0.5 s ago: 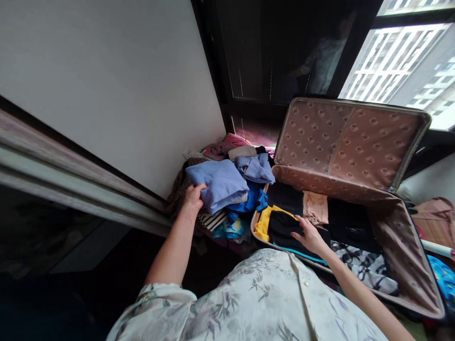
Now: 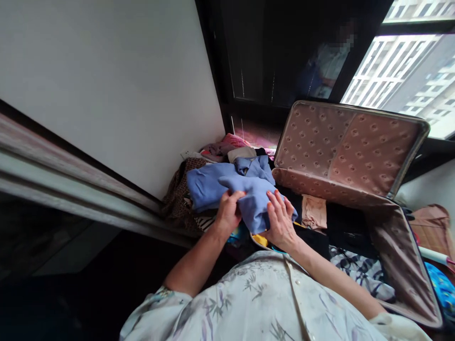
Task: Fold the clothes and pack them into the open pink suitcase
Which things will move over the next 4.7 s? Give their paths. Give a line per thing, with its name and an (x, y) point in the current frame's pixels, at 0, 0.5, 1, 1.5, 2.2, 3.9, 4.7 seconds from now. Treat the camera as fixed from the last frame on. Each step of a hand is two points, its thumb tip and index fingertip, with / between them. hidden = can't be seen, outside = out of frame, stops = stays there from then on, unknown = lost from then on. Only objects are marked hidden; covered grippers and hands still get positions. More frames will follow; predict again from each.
folded periwinkle garment: (257, 201) (316, 220) (303, 213) (284, 198) (285, 195) stops
folded periwinkle garment: (206, 186) (206, 186) (206, 186) (206, 186) (215, 184) (293, 227) (279, 233)
left hand: (245, 192)/(243, 187) (313, 205)/(305, 206) (272, 223)/(268, 225) (257, 228)/(252, 230) (207, 192)/(202, 191) (291, 219)/(290, 220) (277, 228)/(269, 221)
right hand: (257, 223)/(265, 203) (322, 226)/(322, 219) (312, 213)/(310, 214) (292, 199)/(296, 198) (285, 202)/(285, 197) (305, 248)/(304, 243) (291, 235)/(292, 225)

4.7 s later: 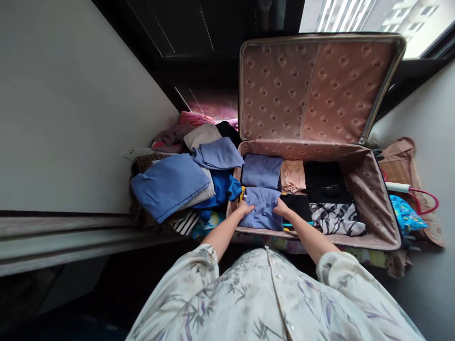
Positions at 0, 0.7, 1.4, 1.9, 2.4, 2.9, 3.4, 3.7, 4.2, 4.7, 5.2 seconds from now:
small periwinkle garment: (218, 154) (218, 154) (218, 154) (247, 177) (287, 210) (299, 172) (299, 172) (296, 173) stops
folded periwinkle garment: (170, 185) (170, 185) (170, 185) (170, 185) (170, 185) (170, 185) (170, 185) (172, 183) (169, 184) (247, 206) (302, 195)
left hand: (257, 206)/(249, 201) (250, 227)/(256, 200) (248, 229)/(249, 215) (233, 214)/(238, 205) (279, 203)/(277, 201) (286, 181)/(280, 175) (253, 202)/(254, 193) (157, 192)/(145, 196) (158, 193)/(151, 194) (222, 213)/(227, 195) (286, 186)/(288, 190)
right hand: (272, 209)/(272, 198) (267, 224)/(257, 203) (248, 173)/(250, 169) unknown

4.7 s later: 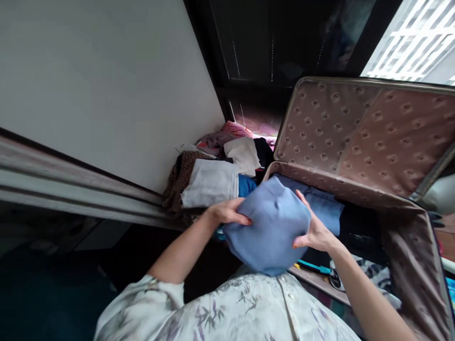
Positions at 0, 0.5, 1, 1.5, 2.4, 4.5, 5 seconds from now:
folded periwinkle garment: (269, 227) (328, 235) (316, 249) (314, 249) (316, 254) stops
light grey folded garment: (211, 183) (211, 183) (211, 183) (211, 183) (217, 183) (255, 225) (344, 245)
left hand: (247, 227)/(253, 211) (311, 220)/(311, 224) (300, 246)/(300, 232) (298, 264)/(314, 239) (205, 188)/(193, 181) (239, 214)/(248, 218) (336, 237)/(331, 222)
right hand: (291, 245)/(292, 200) (334, 241)/(333, 231) (325, 268)/(326, 258) (318, 272)/(315, 239) (313, 254)/(309, 239) (274, 224)/(270, 211) (366, 260)/(365, 240)

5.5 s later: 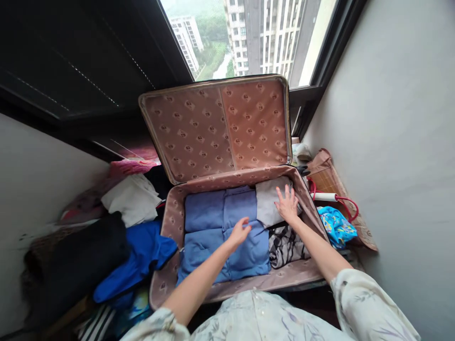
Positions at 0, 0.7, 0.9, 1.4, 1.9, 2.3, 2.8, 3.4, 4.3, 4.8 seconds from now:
dark grey folded pants: (80, 262) (80, 262) (80, 262) (78, 248) (135, 286) (141, 294) (146, 319) (229, 262) (227, 262) (280, 233)
left hand: (253, 225)/(250, 216) (141, 281)/(146, 272) (86, 304)/(82, 286) (65, 277)/(69, 257) (141, 333)/(149, 306) (126, 307)/(124, 291) unknown
right hand: (276, 202)/(277, 187) (269, 197)/(274, 190) (260, 214)/(263, 203) (199, 263)/(204, 249) (138, 273)/(145, 270) (133, 295)/(143, 275) (159, 324)/(167, 293) (243, 247)/(246, 235) (243, 251)/(246, 252) (293, 232)/(296, 222)

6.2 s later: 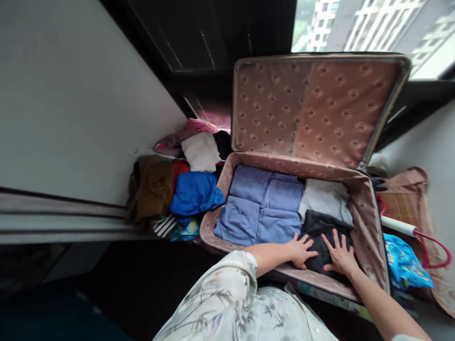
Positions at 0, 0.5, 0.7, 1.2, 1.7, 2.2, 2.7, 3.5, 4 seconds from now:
bright royal blue garment: (196, 192) (196, 192) (203, 192) (207, 192) (199, 202) (235, 218) (239, 222) stops
left hand: (309, 270)/(318, 255) (210, 219)/(212, 211) (187, 199)/(177, 191) (195, 189)/(194, 183) (167, 196)/(182, 186) (216, 216)/(230, 203) (231, 219)/(230, 198) (239, 196)/(239, 192) (230, 201)/(232, 196)
right hand: (327, 267)/(323, 236) (320, 260)/(314, 232) (306, 249)/(304, 234) (271, 236)/(273, 224) (209, 221)/(226, 189) (236, 216)/(242, 210) (239, 227)/(247, 218) (246, 225)/(248, 216) (254, 210)/(258, 207)

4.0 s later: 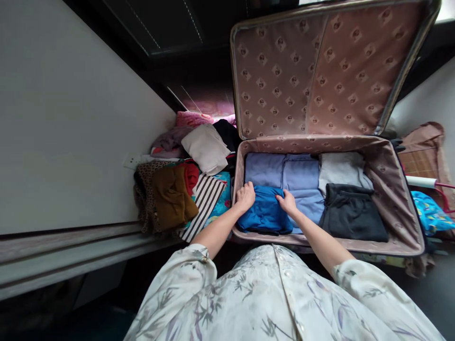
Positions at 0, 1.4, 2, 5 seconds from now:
cream white garment: (206, 148) (206, 148) (206, 148) (259, 170)
left hand: (251, 192)/(251, 186) (174, 197)/(166, 196) (182, 183)/(179, 181) (273, 188)/(276, 177)
right hand: (277, 195)/(278, 191) (278, 219)/(278, 210) (273, 222)/(273, 217) (263, 175)/(258, 167)

